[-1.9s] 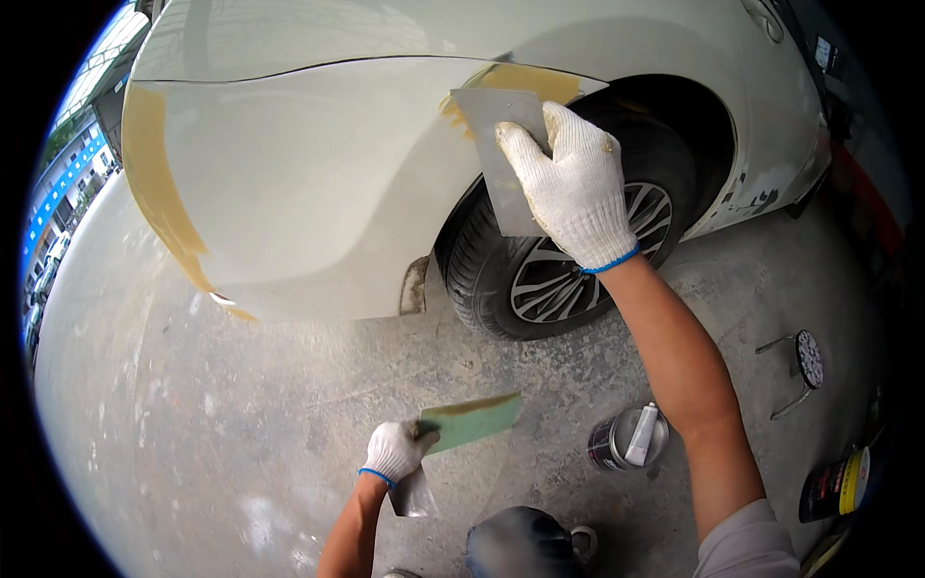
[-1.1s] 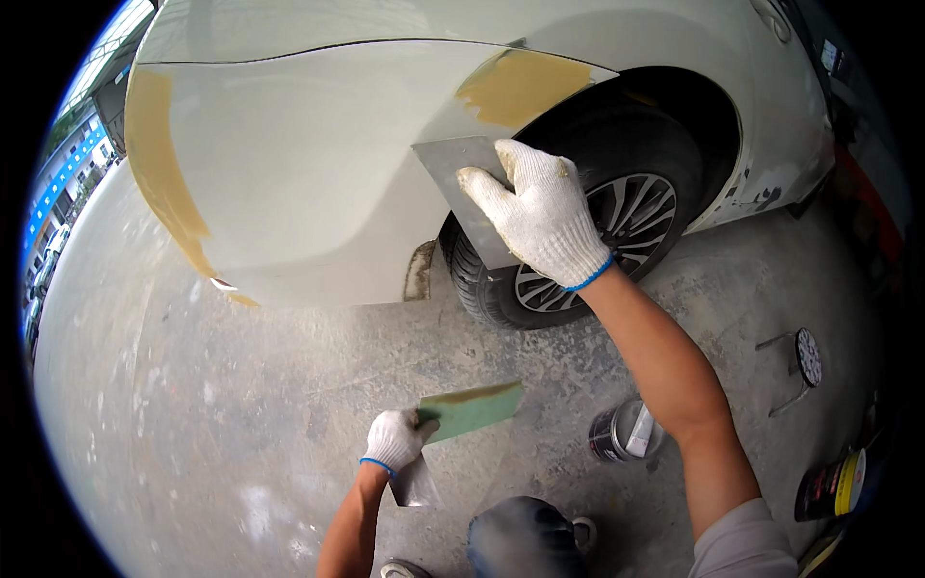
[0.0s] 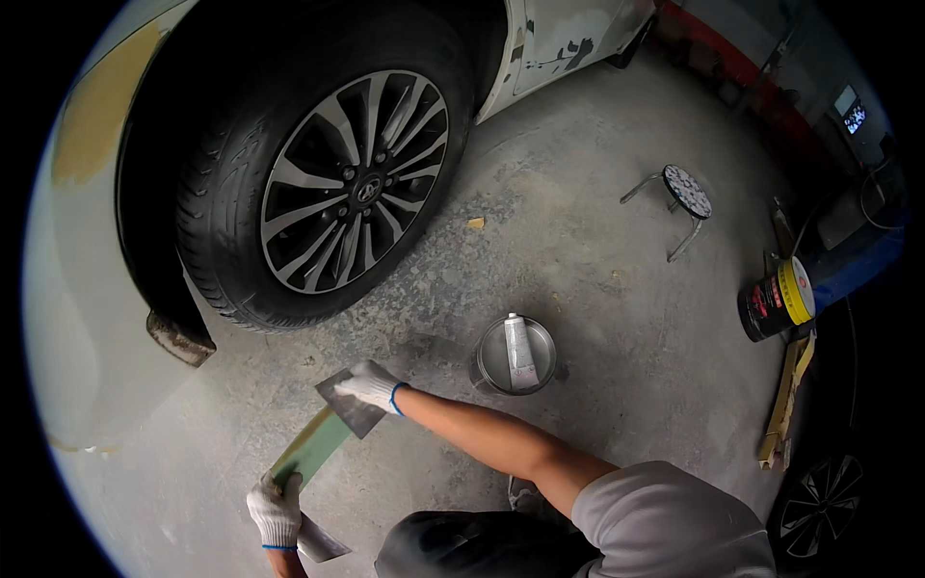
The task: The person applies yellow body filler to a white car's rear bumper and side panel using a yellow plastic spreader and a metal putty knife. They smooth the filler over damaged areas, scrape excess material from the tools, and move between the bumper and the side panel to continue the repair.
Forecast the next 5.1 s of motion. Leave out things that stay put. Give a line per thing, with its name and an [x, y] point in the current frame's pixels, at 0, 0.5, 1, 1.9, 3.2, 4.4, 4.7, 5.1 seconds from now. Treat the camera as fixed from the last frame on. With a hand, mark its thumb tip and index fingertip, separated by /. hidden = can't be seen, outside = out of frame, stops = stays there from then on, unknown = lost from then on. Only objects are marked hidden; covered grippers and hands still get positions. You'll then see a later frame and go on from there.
wide rectangular metal scraper: [351, 402] [385, 373] [359, 399] [362, 406] [382, 380] [313, 441] [317, 426] [285, 463]
green plastic spreader: [312, 447] [332, 430] [320, 433] [323, 432] [328, 440] [334, 424] [335, 425] [352, 405]
shiny metal putty knife: [317, 540] [320, 538] [333, 529] [318, 538] [314, 549] [314, 538] [316, 535] [311, 540]
left hand: [297, 478]/[287, 468] [301, 471]/[295, 463] [309, 452]/[299, 443] [302, 469]/[292, 462] [291, 490]/[285, 488] [307, 467]/[296, 473] [311, 461]/[298, 470] [305, 467]/[292, 456]
right hand: [338, 390]/[352, 395] [378, 355]/[374, 360] [349, 382]/[344, 385] [343, 395]/[351, 402] [379, 357]/[372, 361] [311, 414]/[310, 417] [307, 404]/[304, 405] [279, 433]/[278, 436]

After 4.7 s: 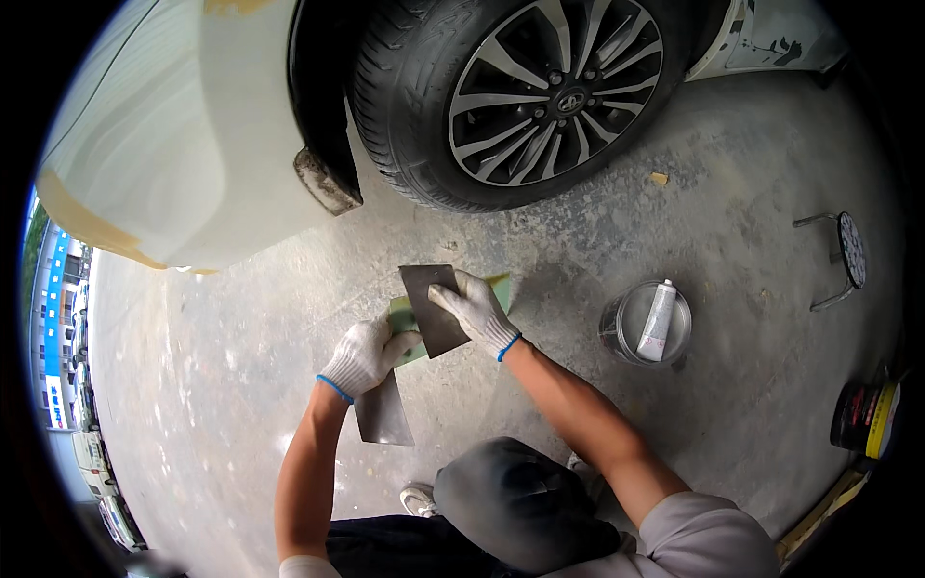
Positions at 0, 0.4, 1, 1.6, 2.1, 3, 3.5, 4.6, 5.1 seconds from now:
wide rectangular metal scraper: [435, 309] [387, 333] [511, 288] [509, 288] [426, 293] [589, 295] [599, 248] [601, 296] [587, 356]
green plastic spreader: [455, 314] [474, 303] [433, 313] [427, 306] [491, 300] [496, 215] stops
shiny metal putty knife: [382, 410] [374, 414] [362, 395] [352, 381] [378, 379] [486, 262] [564, 305] [506, 299] [532, 300]
left hand: [415, 340]/[396, 344] [406, 343]/[398, 329] [382, 332]/[371, 321] [374, 322]/[364, 310] [397, 304]/[396, 290] [477, 176]/[474, 171] [549, 248]/[537, 224] [476, 256]/[476, 255] [496, 259]/[492, 259]
right hand: [435, 285]/[431, 285] [396, 303]/[393, 305] [516, 270]/[510, 273] [515, 269]/[508, 272] [443, 263]/[419, 264] [615, 275]/[604, 272] [615, 255]/[597, 265] [603, 275]/[591, 284] [559, 334]/[552, 358]

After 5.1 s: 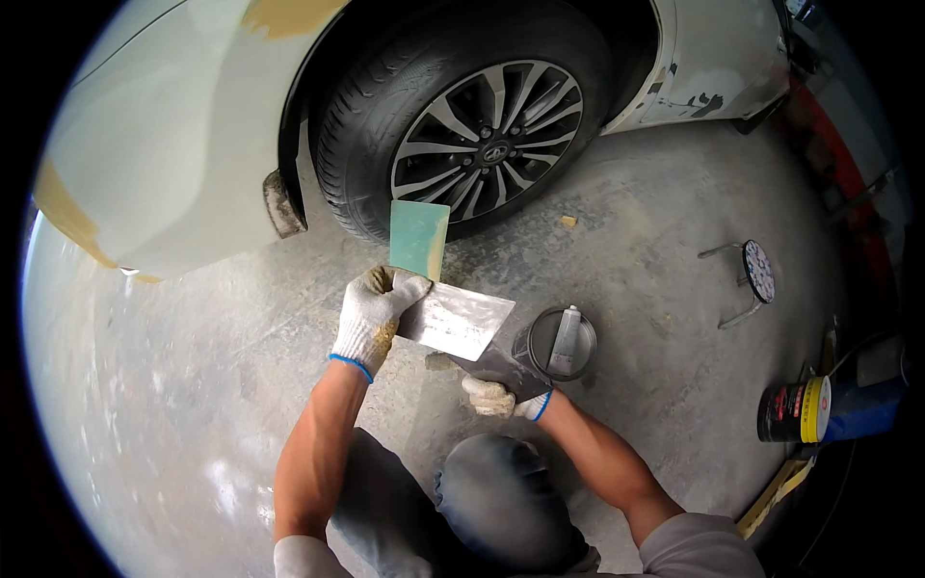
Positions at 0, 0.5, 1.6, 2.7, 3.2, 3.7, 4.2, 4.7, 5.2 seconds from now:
wide rectangular metal scraper: [503, 370] [479, 289] [435, 360] hidden [553, 347] stops
shiny metal putty knife: [454, 319] [460, 312] hidden hidden hidden hidden hidden [570, 351] hidden
left hand: [424, 283]/[419, 284] [442, 300]/[441, 291] [444, 316]/[448, 311] [559, 289]/[550, 302] [478, 240]/[489, 267] [502, 226]/[505, 262] [573, 362]/[576, 327] [404, 429]/[421, 416] [283, 540]/[291, 533]
right hand: [477, 351]/[472, 372] [484, 317]/[483, 293] [460, 332]/[472, 340] [588, 307]/[553, 293] [536, 366]/[528, 351] [568, 356]/[555, 342] [570, 323]/[555, 327] [708, 307]/[690, 319] [589, 453]/[592, 450]

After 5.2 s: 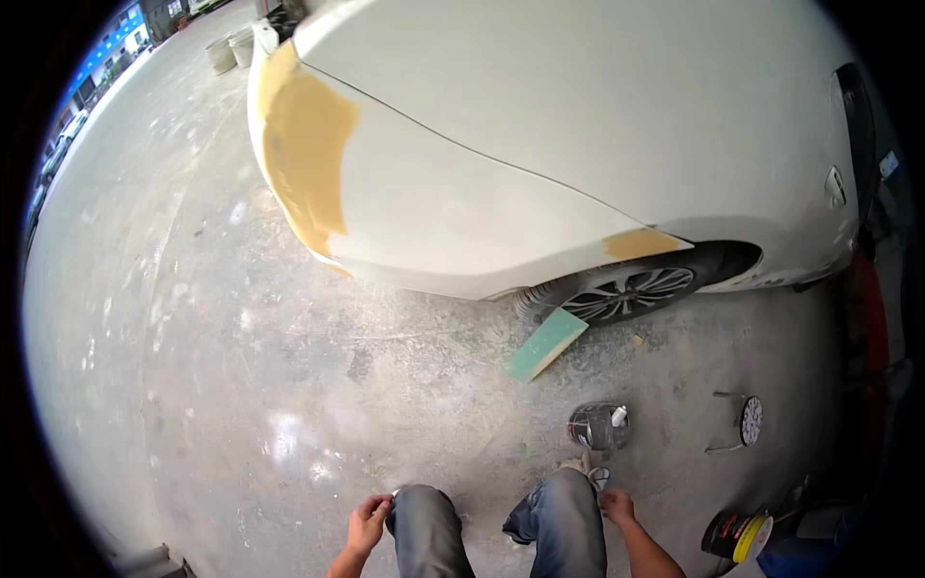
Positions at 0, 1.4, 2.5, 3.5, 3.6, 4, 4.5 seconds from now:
left hand: [385, 503]/[388, 498] [133, 321]/[142, 327] [221, 73]/[220, 81] outside outside outside outside
right hand: [599, 498]/[601, 497] [216, 103]/[216, 112] outside outside outside outside outside

